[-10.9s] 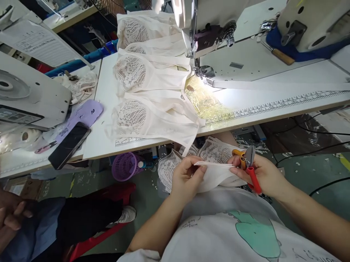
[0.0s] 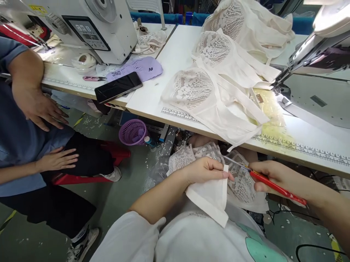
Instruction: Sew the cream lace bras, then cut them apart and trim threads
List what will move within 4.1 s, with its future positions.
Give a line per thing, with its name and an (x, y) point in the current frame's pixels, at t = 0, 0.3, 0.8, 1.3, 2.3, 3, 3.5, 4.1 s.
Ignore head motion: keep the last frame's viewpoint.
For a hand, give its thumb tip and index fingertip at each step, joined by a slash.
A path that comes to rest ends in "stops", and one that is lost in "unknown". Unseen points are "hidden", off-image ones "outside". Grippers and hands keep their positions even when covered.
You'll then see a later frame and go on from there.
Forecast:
red and orange handled scissors: (260, 178) (272, 174) (283, 191) (285, 189) (283, 192) (321, 203) (310, 202) (300, 199)
cream lace bra: (203, 186) (222, 181) (241, 180) (242, 180) (243, 180) (252, 182) (249, 185) (238, 183)
left hand: (235, 177)/(233, 184) (253, 177)/(248, 168) (262, 179)/(257, 180) (266, 180)/(257, 184) (261, 174)/(246, 178) (277, 180)/(261, 175) (251, 187)/(246, 184) (268, 192)/(264, 194)
right hand: (250, 188)/(259, 185) (253, 182)/(249, 185) (263, 188)/(269, 190) (265, 188)/(268, 190) (268, 195)/(265, 187) (296, 195)/(295, 197) (281, 193)/(283, 196) (272, 193)/(273, 193)

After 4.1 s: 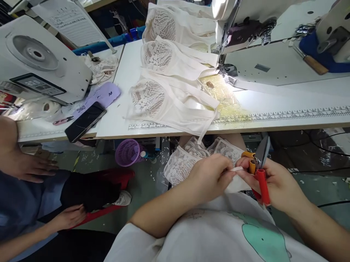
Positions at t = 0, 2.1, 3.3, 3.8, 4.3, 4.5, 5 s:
red and orange handled scissors: (259, 170) hidden hidden hidden (285, 134) (214, 110) (264, 184)
cream lace bra: (205, 175) (208, 175) (224, 154) (207, 172) (226, 165) stops
cream lace bra: (171, 104) (171, 104) (171, 104) (171, 104) (171, 104) (178, 106) (187, 177)
left hand: (233, 173)/(231, 176) (231, 173)/(228, 176) (215, 186)/(207, 159) (160, 190)/(161, 176) (154, 120)/(160, 117) (139, 89)/(138, 80) (120, 173)/(124, 176)

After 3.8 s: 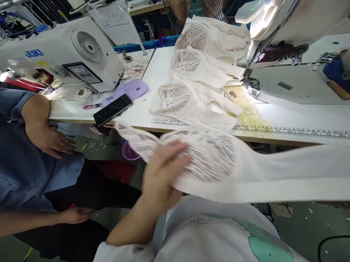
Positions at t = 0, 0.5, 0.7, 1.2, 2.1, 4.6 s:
red and orange handled scissors: hidden (308, 145) (237, 114) (284, 188) (265, 179) (319, 200)
cream lace bra: (230, 167) (243, 156) stops
cream lace bra: (194, 104) (194, 104) (198, 108) (202, 173) (208, 182) (226, 186)
left hand: (189, 173)/(195, 160) (185, 114)/(190, 113) (169, 87)/(169, 79) (142, 158)/(146, 161) (228, 174)/(227, 181) (250, 183)/(247, 190)

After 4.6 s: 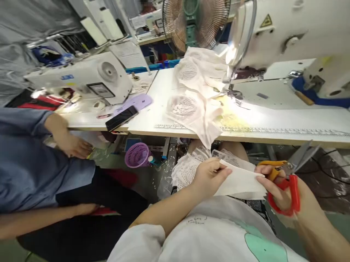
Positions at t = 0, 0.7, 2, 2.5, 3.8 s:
red and orange handled scissors: (284, 180) (271, 168) (252, 168) (253, 165) (263, 171)
cream lace bra: (216, 178) (216, 170) (210, 160) (211, 156) (209, 159)
left hand: (230, 168)/(229, 175) (232, 158)/(225, 164) (229, 156)/(225, 163) (231, 154)/(227, 161) (233, 157)/(229, 163)
right hand: (257, 176)/(262, 179) (248, 171)/(248, 169) (233, 168)/(234, 166) (251, 169)/(247, 173) (250, 175)/(270, 182)

